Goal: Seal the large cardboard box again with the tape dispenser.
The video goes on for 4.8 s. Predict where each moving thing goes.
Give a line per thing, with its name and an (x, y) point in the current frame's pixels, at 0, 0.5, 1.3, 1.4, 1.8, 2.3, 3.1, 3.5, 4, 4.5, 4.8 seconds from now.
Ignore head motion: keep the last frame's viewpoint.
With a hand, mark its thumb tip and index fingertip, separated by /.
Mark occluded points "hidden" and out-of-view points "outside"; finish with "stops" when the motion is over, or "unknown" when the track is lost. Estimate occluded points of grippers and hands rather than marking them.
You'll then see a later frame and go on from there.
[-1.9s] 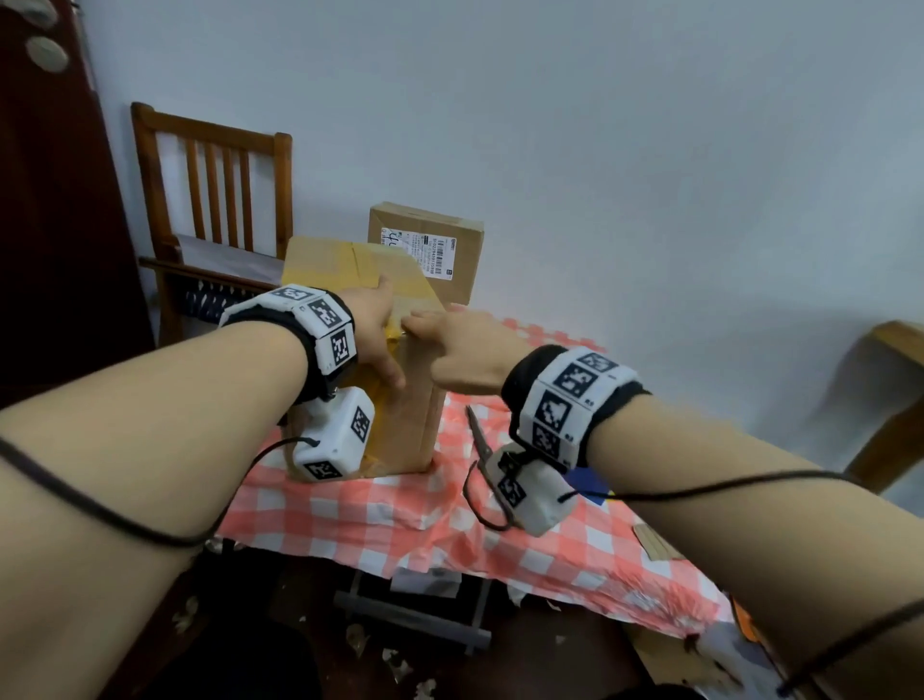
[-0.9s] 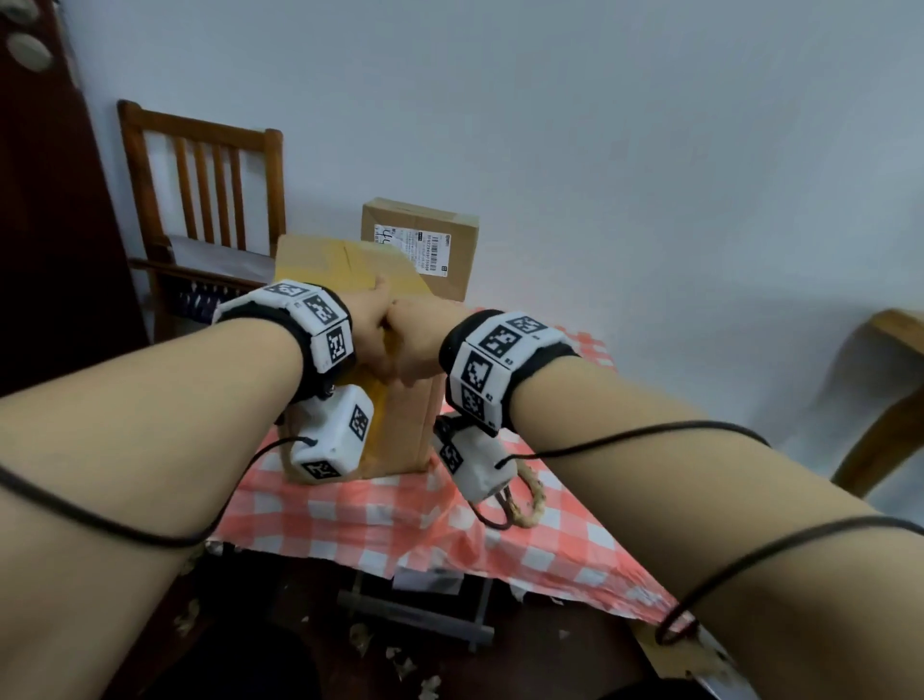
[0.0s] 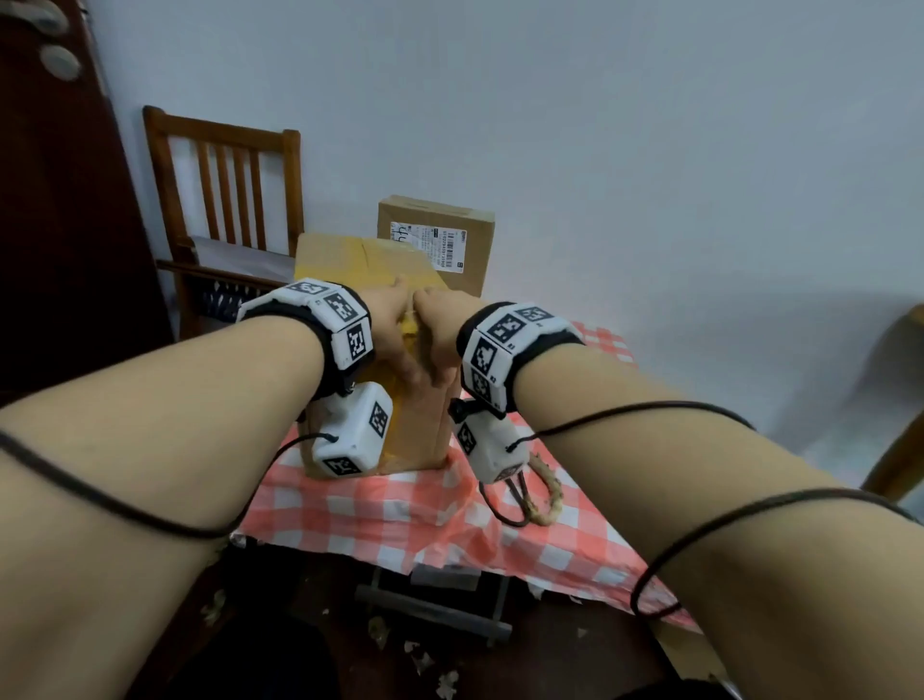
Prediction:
left hand: (424, 376)/(397, 270) (423, 378)/(396, 269) (421, 380)/(391, 262) (422, 379)/(391, 260) (424, 380)/(391, 257) (422, 378)/(390, 257) (451, 354)/(396, 275) (431, 362)/(406, 316) (419, 373)/(403, 294) (423, 372)/(395, 261) (425, 366)/(404, 292)
right hand: (429, 371)/(418, 308) (448, 313)/(449, 321) (415, 292)/(443, 317) (412, 292)/(444, 312) (420, 286)/(444, 307) (435, 299)/(448, 333) (437, 350)/(445, 348) (431, 323)/(450, 346) (408, 299)/(436, 329) (420, 288)/(448, 311) (448, 302)/(452, 316)

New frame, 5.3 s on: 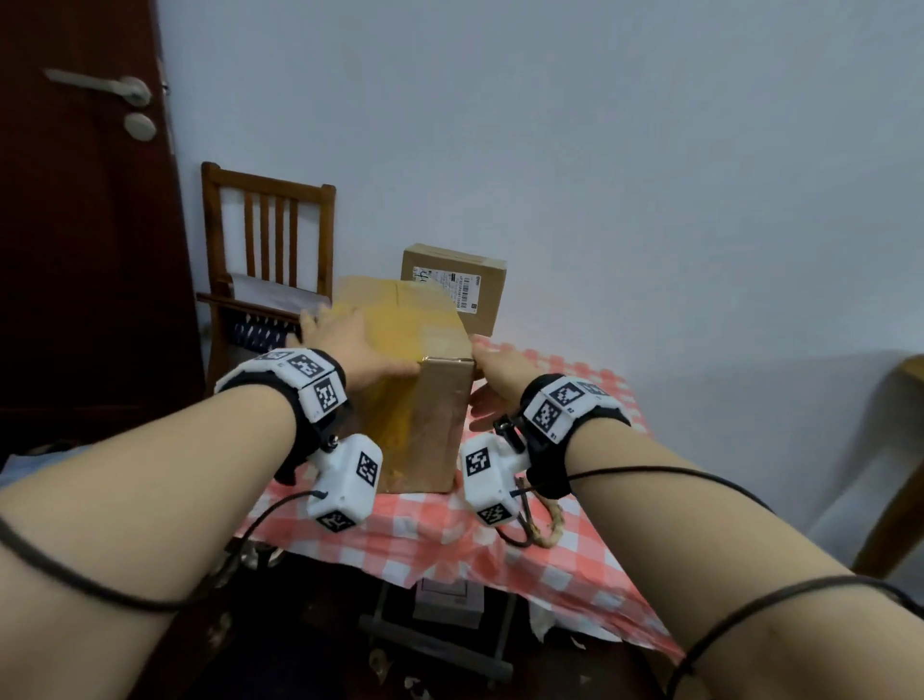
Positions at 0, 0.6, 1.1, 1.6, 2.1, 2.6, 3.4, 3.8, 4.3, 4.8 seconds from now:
large cardboard box with yellow tape: (404, 382) (394, 367) (400, 325) (421, 367) (425, 393) (405, 292) (424, 435) (418, 378) (437, 411) (457, 396)
left hand: (421, 367)/(366, 323) (367, 358)/(338, 324) (375, 421)/(341, 359) (351, 382)/(342, 375) (364, 251)/(360, 309) (336, 391)/(339, 303) (351, 389)/(348, 395) (387, 326)/(399, 305) (359, 382)/(345, 383) (394, 324)/(417, 308)
right hand: (465, 349)/(460, 380) (465, 376)/(465, 362) (480, 400)/(472, 393) (496, 286)/(489, 318) (529, 225)/(490, 291) (470, 378)/(478, 324) (488, 391)/(488, 384) (478, 389)/(485, 370) (507, 392)/(509, 411) (547, 401)/(544, 409)

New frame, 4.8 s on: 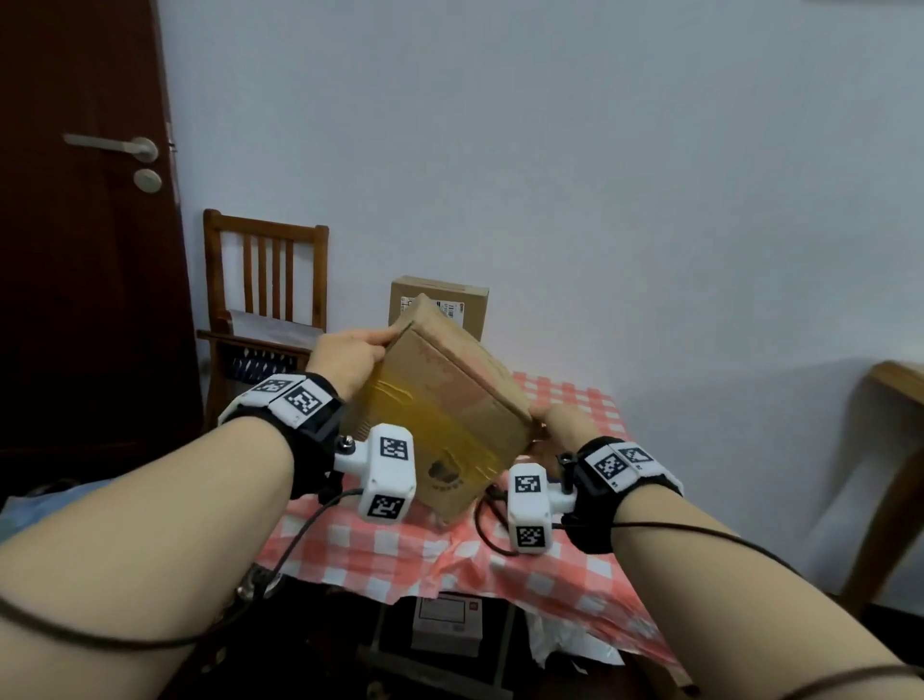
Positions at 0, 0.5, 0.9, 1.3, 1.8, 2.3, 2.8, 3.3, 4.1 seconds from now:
large cardboard box with yellow tape: (437, 411) (485, 411) (493, 381) (525, 358) (627, 345) (593, 337) (559, 357) (563, 360) (579, 355)
left hand: (376, 346)/(398, 331) (453, 380)/(435, 398) (442, 371)/(446, 359) (460, 341)/(465, 327) (597, 314)/(590, 313) (554, 310)/(559, 311) (547, 334)/(547, 346) (526, 374)/(544, 361) (472, 369)/(470, 376)
right hand: (523, 414)/(520, 421) (556, 357)/(539, 385) (544, 381)/(545, 393) (585, 367)/(578, 374) (691, 342)/(688, 355) (640, 323)/(632, 336) (606, 324)/(629, 339) (578, 366)/(598, 340) (610, 353)/(650, 354)

